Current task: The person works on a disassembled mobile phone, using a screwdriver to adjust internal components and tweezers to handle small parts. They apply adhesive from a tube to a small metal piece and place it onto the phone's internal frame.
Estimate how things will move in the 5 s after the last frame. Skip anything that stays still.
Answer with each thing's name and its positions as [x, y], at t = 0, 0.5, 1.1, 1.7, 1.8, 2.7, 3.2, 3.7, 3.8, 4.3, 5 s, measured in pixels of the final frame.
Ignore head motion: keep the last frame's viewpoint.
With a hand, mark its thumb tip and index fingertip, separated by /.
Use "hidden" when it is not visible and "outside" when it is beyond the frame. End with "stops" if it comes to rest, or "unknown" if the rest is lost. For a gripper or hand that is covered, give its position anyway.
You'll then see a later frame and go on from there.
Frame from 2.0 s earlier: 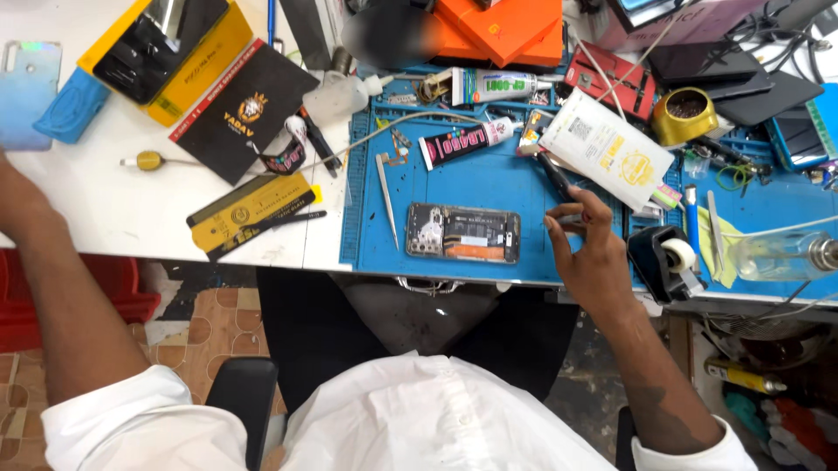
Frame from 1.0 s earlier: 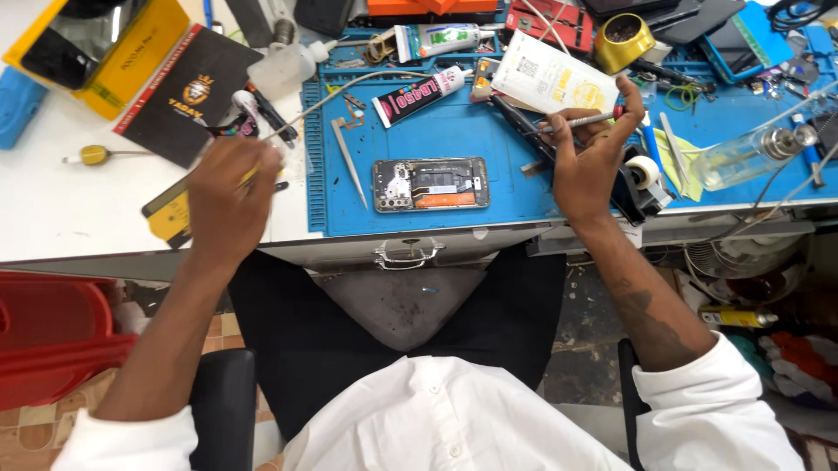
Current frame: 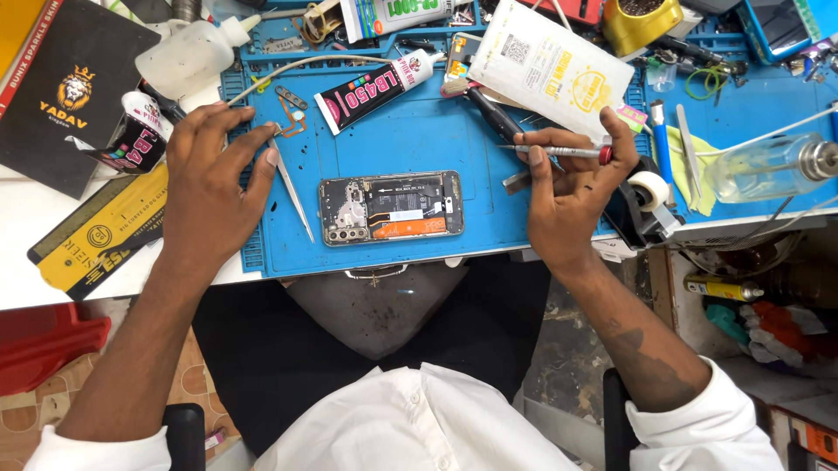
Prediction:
red-capped precision screwdriver: [563, 152] [534, 162] [519, 166] [524, 165] [523, 164] [490, 151] [432, 159] stops
orange flex cable: [292, 124] [292, 124] [292, 124] [292, 124] [292, 124] [292, 124] [292, 124] [292, 124] [292, 124] [285, 146] [283, 143]
left hand: [273, 157]/[270, 132] [286, 168]/[266, 133] [274, 182]/[260, 135] [276, 180]/[265, 143] [275, 180]/[264, 143] [264, 161]/[253, 144] [250, 152]/[253, 118] [250, 200]/[237, 166] [249, 200]/[239, 168] [249, 203]/[244, 170] [252, 202]/[247, 170]
right hand: [536, 152]/[602, 121] [512, 161]/[557, 129] [503, 163]/[539, 138] [506, 161]/[541, 139] [505, 160]/[540, 137] [489, 167]/[497, 137] [325, 144]/[328, 130] [289, 132]/[288, 123] [295, 134]/[291, 123] [285, 147]/[289, 133] [298, 129]/[294, 116]

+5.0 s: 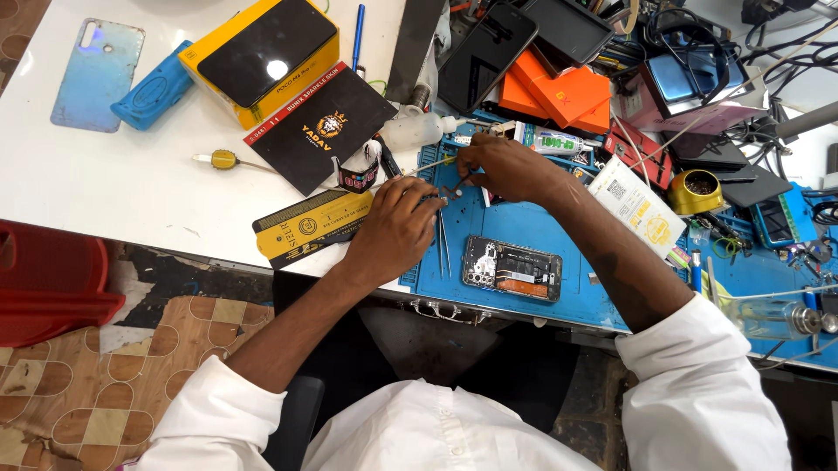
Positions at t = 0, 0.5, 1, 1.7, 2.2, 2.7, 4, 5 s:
orange flex cable: [454, 191] [448, 192] [444, 211] [596, 376] [598, 399] [533, 287] [506, 272] [496, 259]
left hand: [431, 223]/[438, 201] [432, 221]/[437, 200] [448, 206]/[445, 220] [573, 364]/[580, 403] [587, 380]/[584, 409] [523, 282]/[522, 275] [504, 273]/[505, 264] [488, 255]/[483, 246]
right hand: [470, 186]/[470, 176] [468, 190]/[474, 180] [509, 211]/[515, 198] [605, 334]/[628, 357] [612, 359]/[634, 382] [545, 306]/[552, 296] [522, 279]/[513, 278] [516, 268]/[516, 256]

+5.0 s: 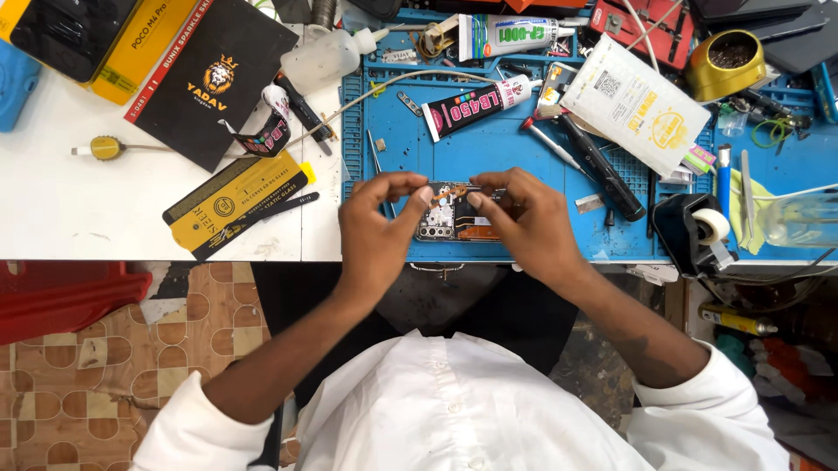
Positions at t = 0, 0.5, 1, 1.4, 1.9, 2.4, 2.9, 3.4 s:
left hand: [430, 195]/[425, 185] [418, 217]/[408, 197] [419, 227]/[422, 211] [437, 239]/[436, 214] [439, 245]/[433, 217] stops
right hand: [474, 202]/[475, 185] [463, 194]/[462, 194] [450, 203]/[456, 198] [446, 200]/[453, 189] [468, 193]/[455, 174] [465, 224]/[446, 194] [470, 225]/[448, 196] [515, 214]/[487, 194]

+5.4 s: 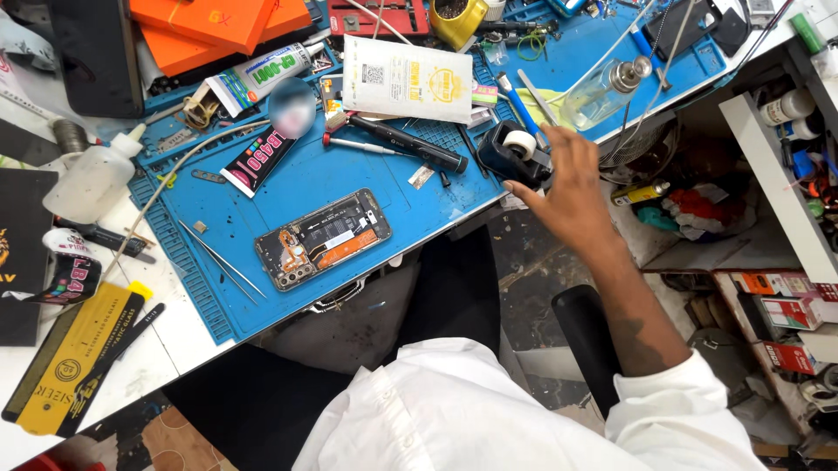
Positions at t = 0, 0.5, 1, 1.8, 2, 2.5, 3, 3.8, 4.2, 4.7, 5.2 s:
small metal camera bracket: [207, 175] [207, 175] [207, 175] [207, 184] [206, 180] [202, 178] [224, 191] [263, 323] [285, 302] [296, 283] [298, 281]
black tape dispenser: [516, 153] [571, 100] [542, 123] [521, 127] stops
right hand: [511, 185]/[541, 133] [556, 126]/[592, 104] [525, 147]/[563, 117] [203, 182]/[204, 174] [207, 190]/[210, 179] [207, 184]/[214, 173] [187, 190]/[199, 184] [255, 325]/[263, 324] [302, 311]/[284, 296] [316, 285]/[303, 273] [315, 283]/[301, 270]

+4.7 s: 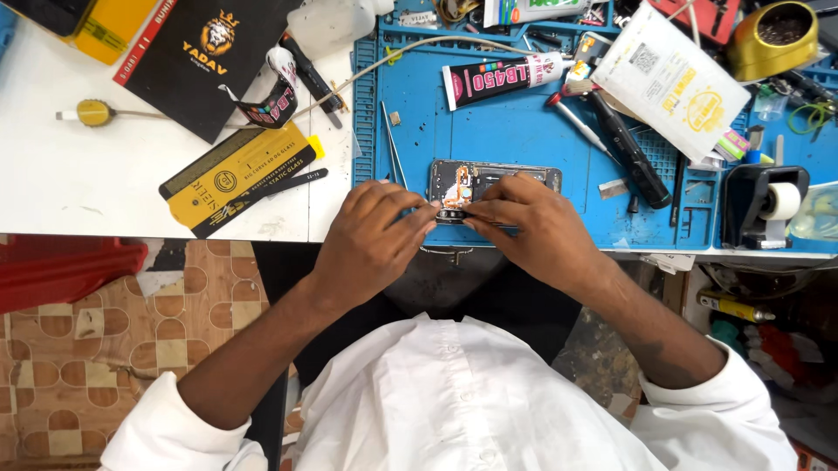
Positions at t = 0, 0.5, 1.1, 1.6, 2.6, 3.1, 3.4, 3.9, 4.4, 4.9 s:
small metal camera bracket: [452, 213] [451, 217] [456, 216] [468, 261] [467, 333] [464, 356] [461, 370] [416, 285] [420, 288] [406, 272]
black and pink LB450 glue tube: [501, 79] [501, 79] [501, 79] [501, 79] [501, 79] [501, 79] [501, 79] [513, 63] [546, 94] [583, 86]
left hand: [432, 227]/[435, 207] [430, 224]/[433, 202] [438, 225]/[440, 193] [450, 276]/[463, 247] [468, 361]/[478, 336] outside [455, 388]/[470, 373] [391, 301]/[412, 297] [390, 306]/[415, 299] [371, 295]/[393, 284]
right hand: [471, 228]/[468, 209] [469, 225]/[464, 204] [480, 225]/[476, 210] [490, 261]/[485, 267] [490, 334]/[487, 338] [512, 291]/[506, 313] [548, 171]/[546, 129] [517, 82]/[531, 30] [531, 97]/[543, 81] [582, 77]/[581, 69]

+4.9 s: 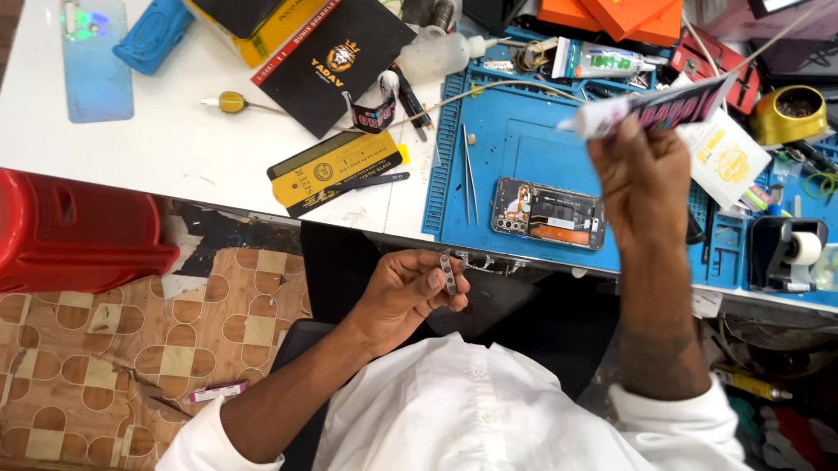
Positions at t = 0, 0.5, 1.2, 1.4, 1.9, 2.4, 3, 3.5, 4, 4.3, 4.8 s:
black and pink LB450 glue tube: [651, 110] [577, 270] [564, 279] [565, 280] [561, 280] [567, 280] [565, 283] [561, 282] [566, 282] [566, 282] [525, 232]
right hand: [632, 115]/[628, 111] [536, 282]/[567, 253] [520, 288]/[553, 255] [521, 286]/[556, 256] [520, 287]/[555, 258] [519, 288]/[558, 259] [518, 288]/[557, 261] [516, 286]/[556, 261] [525, 287]/[563, 260] [524, 289]/[562, 260] [482, 246]/[524, 206]

